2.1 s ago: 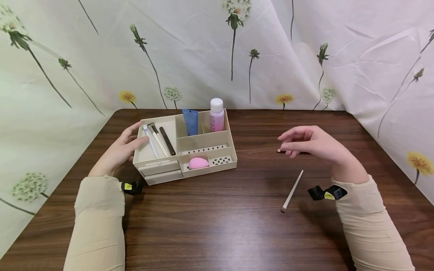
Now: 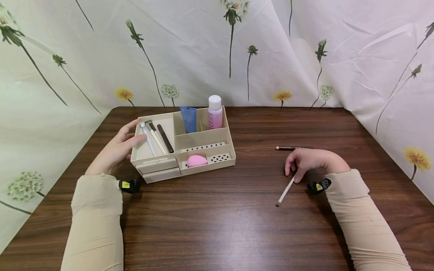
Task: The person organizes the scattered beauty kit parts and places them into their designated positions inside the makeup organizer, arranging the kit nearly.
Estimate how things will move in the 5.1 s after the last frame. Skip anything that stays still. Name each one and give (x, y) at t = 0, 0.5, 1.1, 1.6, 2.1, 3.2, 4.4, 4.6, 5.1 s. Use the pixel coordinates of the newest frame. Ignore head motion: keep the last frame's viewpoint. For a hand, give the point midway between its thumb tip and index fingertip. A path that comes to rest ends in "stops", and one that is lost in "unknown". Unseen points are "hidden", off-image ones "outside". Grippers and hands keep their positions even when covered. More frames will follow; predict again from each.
white makeup brush: (290, 185) (285, 181) (278, 168) (274, 154) (266, 151) (239, 142) (202, 133) (194, 134) (176, 136)
right hand: (282, 179) (281, 178) (276, 170) (267, 158) (257, 157) (229, 146) (191, 133) (183, 133) (165, 133)

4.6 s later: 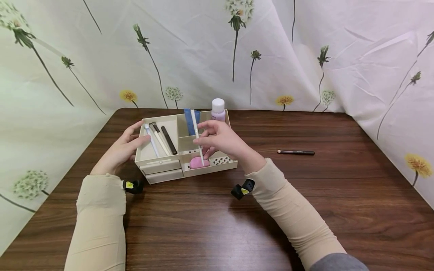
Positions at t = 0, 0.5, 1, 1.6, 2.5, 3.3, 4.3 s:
white makeup brush: (197, 136) (180, 137) (174, 134) stops
right hand: (187, 135) (169, 135) (163, 132) (162, 133) (177, 134) (204, 139) (231, 131)

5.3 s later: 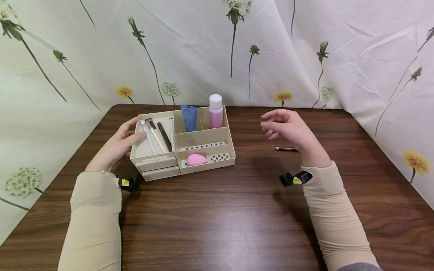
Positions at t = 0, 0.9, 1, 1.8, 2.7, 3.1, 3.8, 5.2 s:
black makeup brush: (294, 150) (294, 150) (294, 150) (294, 150) (293, 150) (290, 149) (277, 148) (251, 145)
right hand: (253, 122) (265, 124) (266, 124) (262, 138) (279, 150) (277, 150) (263, 148) (239, 144)

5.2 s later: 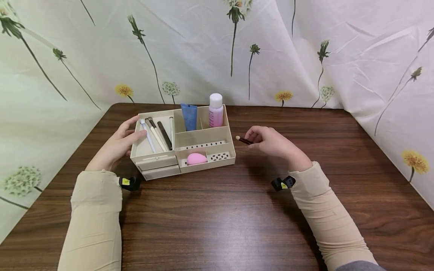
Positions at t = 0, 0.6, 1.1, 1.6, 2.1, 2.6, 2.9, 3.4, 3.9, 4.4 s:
black makeup brush: (252, 145) (248, 141) (238, 139) (217, 138) (188, 136) (160, 137) (155, 138) (155, 133) (153, 140) (152, 139)
right hand: (239, 144) (234, 138) (227, 134) (204, 130) (175, 127) (147, 127) (143, 128) (140, 124) (141, 126) (148, 125)

